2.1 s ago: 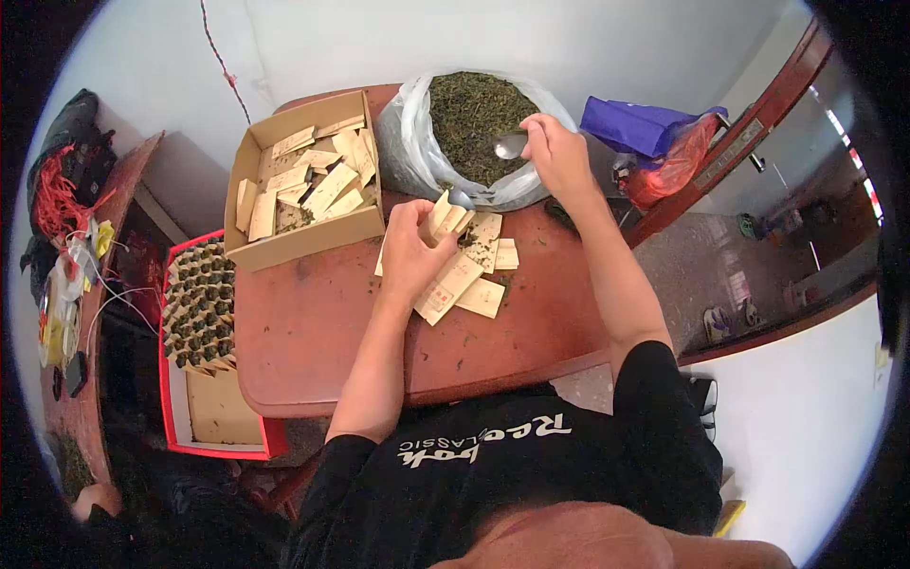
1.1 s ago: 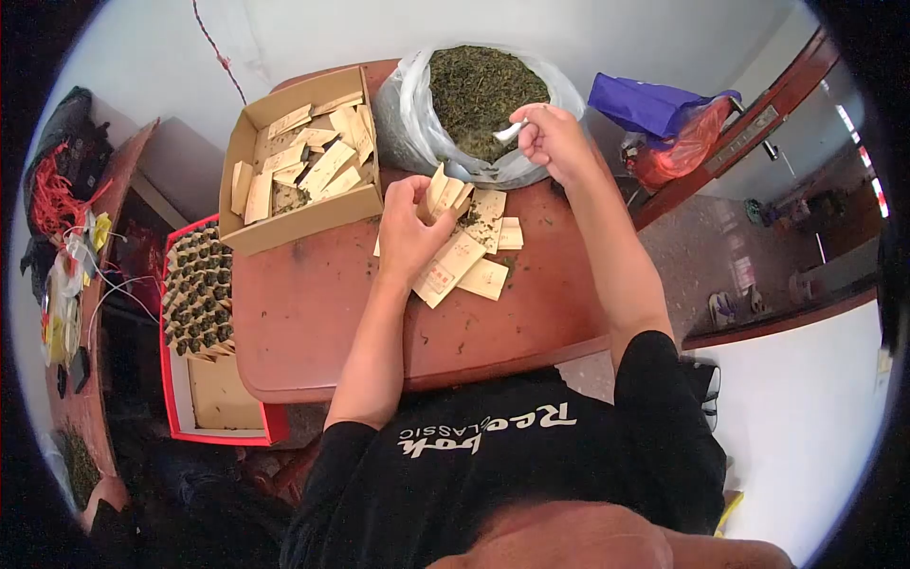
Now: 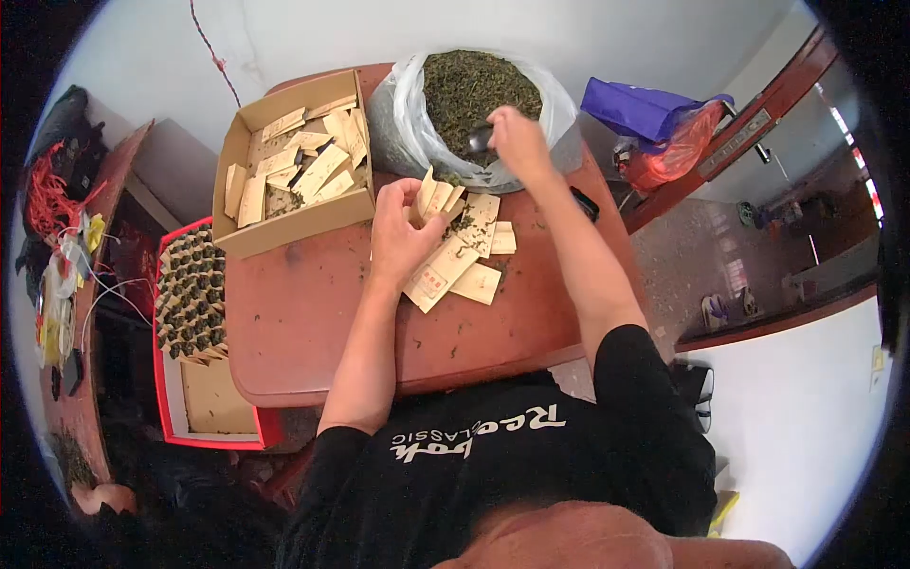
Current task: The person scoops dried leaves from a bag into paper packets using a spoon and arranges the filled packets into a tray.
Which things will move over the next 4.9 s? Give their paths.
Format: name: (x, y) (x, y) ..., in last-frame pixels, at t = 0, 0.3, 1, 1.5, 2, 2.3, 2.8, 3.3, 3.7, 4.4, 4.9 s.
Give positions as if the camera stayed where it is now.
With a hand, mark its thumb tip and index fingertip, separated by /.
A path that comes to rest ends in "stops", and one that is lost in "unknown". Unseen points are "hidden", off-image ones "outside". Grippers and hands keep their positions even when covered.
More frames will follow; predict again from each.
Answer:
metal spoon: (483, 138) (478, 148) (466, 165) (456, 169) (474, 165) (534, 184) (548, 205) (543, 205) (541, 207) (525, 212) (523, 214)
tan paper packet: (437, 198) (436, 196) (437, 193) (438, 194) (440, 197) (424, 196) (179, 385) (169, 372) (169, 361) (173, 335) hidden
left hand: (438, 214)/(419, 188) (439, 214)/(420, 188) (440, 213)/(420, 185) (441, 213)/(422, 187) (441, 216)/(425, 186) (427, 213)/(402, 172) (194, 390)/(172, 388) (176, 371)/(167, 373) (175, 359)/(165, 360) (184, 342)/(166, 338) (415, 245)/(390, 215)
right hand: (496, 121)/(493, 122) (497, 124)/(485, 129) (490, 133)/(478, 142) (485, 164)/(476, 158) (513, 168)/(498, 158) (575, 187)/(563, 178) (585, 208)/(571, 199) (581, 207)/(566, 198) (573, 207)/(561, 199) (566, 209)/(552, 206) (566, 208)/(551, 205)

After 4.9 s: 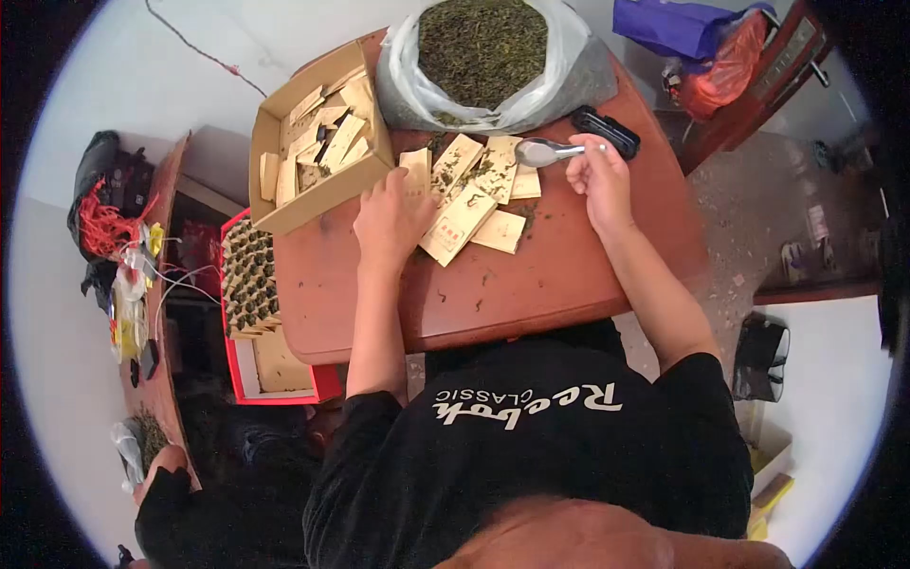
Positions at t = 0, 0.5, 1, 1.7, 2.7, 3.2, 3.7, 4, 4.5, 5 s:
metal spoon: (543, 152) (517, 147) (471, 118) (467, 115) (448, 142) (444, 147) (442, 139) (474, 112) (477, 71) (486, 75)
tan paper packet: (415, 172) (407, 182) (424, 149) (421, 148) (435, 160) (434, 164) (436, 159) (432, 156) (428, 151) (433, 148)
left hand: (430, 199)/(401, 174) (408, 208)/(386, 178) (421, 178)/(398, 137) (421, 174)/(393, 138) (446, 176)/(418, 143) (437, 180)/(417, 150) (437, 177)/(418, 151) (433, 175)/(413, 150) stops
right hand: (591, 140)/(574, 139) (569, 129)/(549, 129) (515, 107)/(497, 102) (506, 106)/(492, 105) (480, 141)/(470, 140) (477, 139)/(463, 146) (486, 131)/(470, 132) (521, 103)/(504, 102) (480, 47)/(474, 55) (507, 48)/(497, 57)

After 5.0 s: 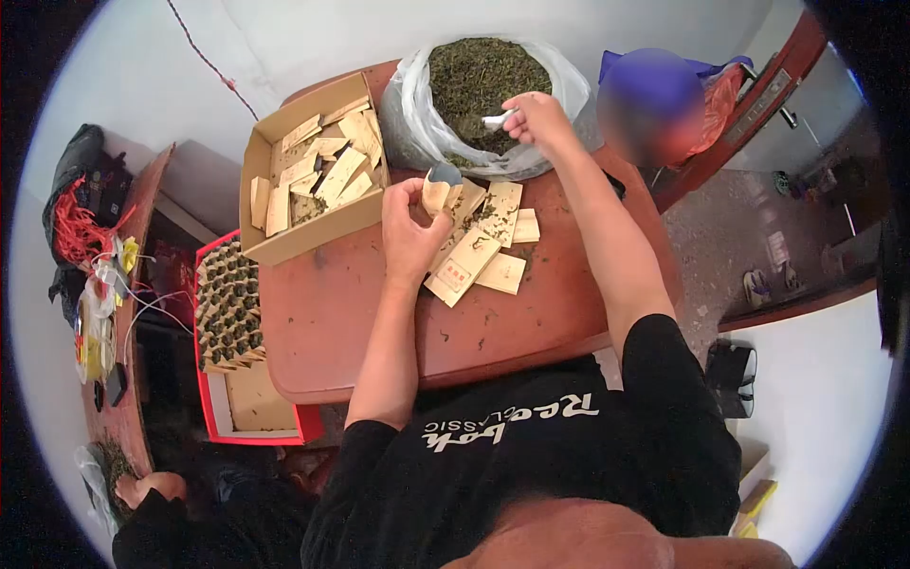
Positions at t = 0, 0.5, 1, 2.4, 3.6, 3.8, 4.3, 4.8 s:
metal spoon: (493, 122) (474, 154) (470, 144) (502, 114) (494, 136) (493, 139) (493, 127) (440, 169)
right hand: (517, 98)/(505, 106) (504, 117)/(490, 128) (496, 123)/(488, 122) (518, 89)/(507, 98) (510, 114)/(514, 123) (506, 110)/(500, 121) (521, 98)/(509, 106) (451, 155)/(449, 150)

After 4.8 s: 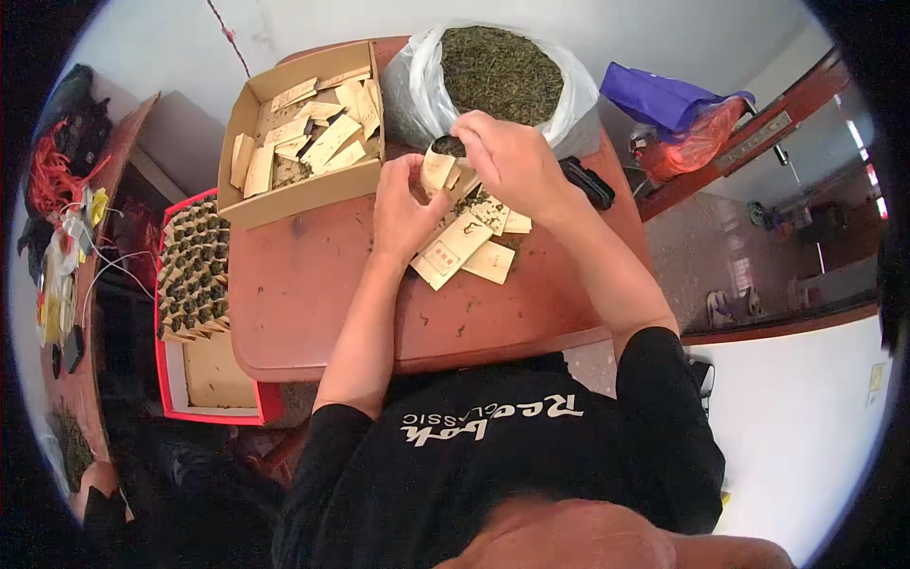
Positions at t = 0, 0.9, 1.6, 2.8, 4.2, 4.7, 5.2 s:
metal spoon: (451, 145) (504, 111) (448, 140) (560, 177) (543, 154) (534, 160) (520, 129)
tan paper packet: (439, 168) (439, 167) (439, 168) (179, 351) hidden hidden hidden
tan paper packet: (462, 186) (462, 186) (462, 186) (462, 186) (444, 186) (409, 191) (419, 170)
left hand: (441, 192)/(422, 164) (441, 188)/(423, 161) (441, 188)/(424, 162) (189, 352)/(181, 353) (459, 203)/(451, 173) (434, 204)/(424, 167) (443, 180)/(426, 136)
right hand: (466, 133)/(463, 128) (540, 93)/(525, 96) (485, 133)/(471, 126) (598, 177)/(586, 169) (589, 154)/(572, 148) (569, 158)/(552, 153) (557, 133)/(544, 129)

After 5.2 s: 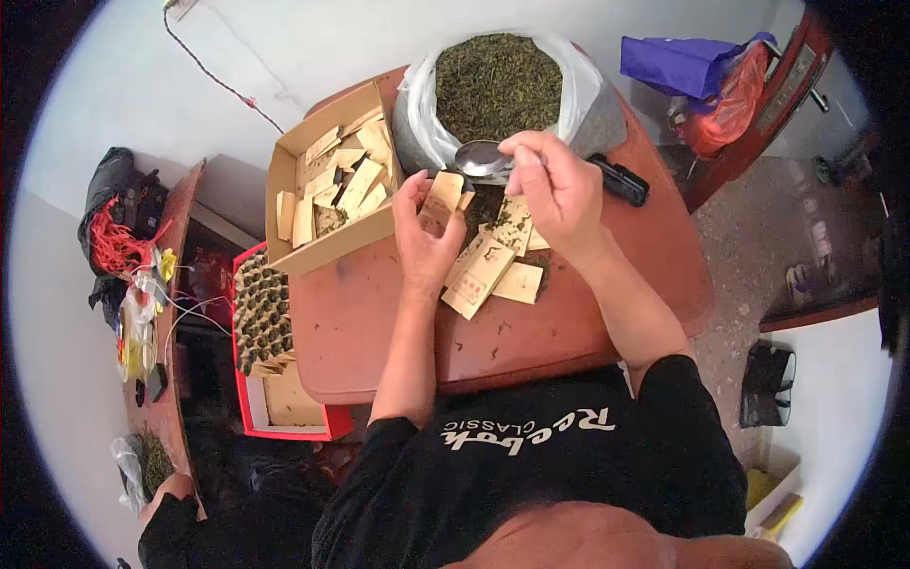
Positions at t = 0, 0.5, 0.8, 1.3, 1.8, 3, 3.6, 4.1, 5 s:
metal spoon: (483, 158) (474, 167) (472, 191) (480, 195) (480, 193) hidden (513, 122) (459, 173) (500, 139)
tan paper packet: (442, 199) (444, 202) (455, 204) (462, 202) (468, 203) (475, 195) stops
left hand: (451, 212)/(422, 174) (453, 216)/(423, 185) (459, 222)/(439, 189) (455, 223)/(440, 191) (461, 225)/(447, 192) (456, 224)/(440, 195) stops
right hand: (522, 151)/(511, 149) (509, 169)/(502, 163) (507, 173)/(498, 180) (497, 178)/(490, 185) (506, 170)/(494, 179) (506, 111)/(506, 117) (526, 97)/(513, 107) (472, 142)/(469, 149) (519, 114)/(510, 123)

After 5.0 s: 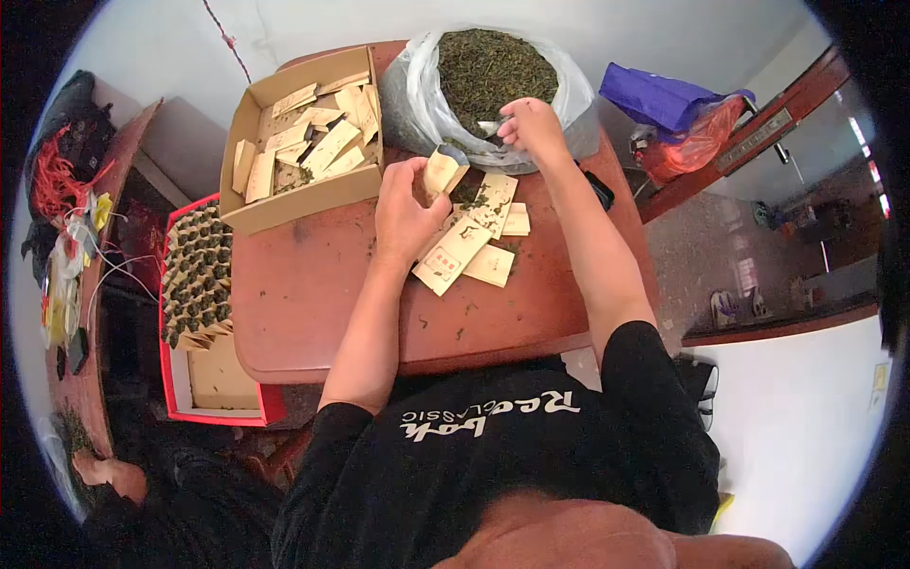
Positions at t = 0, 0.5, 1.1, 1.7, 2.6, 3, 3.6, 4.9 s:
metal spoon: (491, 127) (493, 125) (481, 113) (488, 112) (503, 118) (461, 148) (471, 151) (630, 151)
tan paper packet: (445, 171) (444, 171) (443, 173) (445, 173) (439, 172) (442, 173) (434, 173) (198, 342)
left hand: (440, 193)/(426, 163) (440, 194)/(426, 164) (440, 194)/(424, 164) (440, 196)/(426, 166) (437, 190)/(422, 160) (439, 195)/(424, 164) (433, 194)/(418, 164) (208, 343)/(197, 345)
right hand: (516, 107)/(504, 113) (529, 101)/(515, 105) (512, 101)/(498, 91) (508, 97)/(494, 99) (535, 96)/(520, 102) (485, 121)/(477, 126) (513, 148)/(500, 145) (655, 163)/(645, 159)

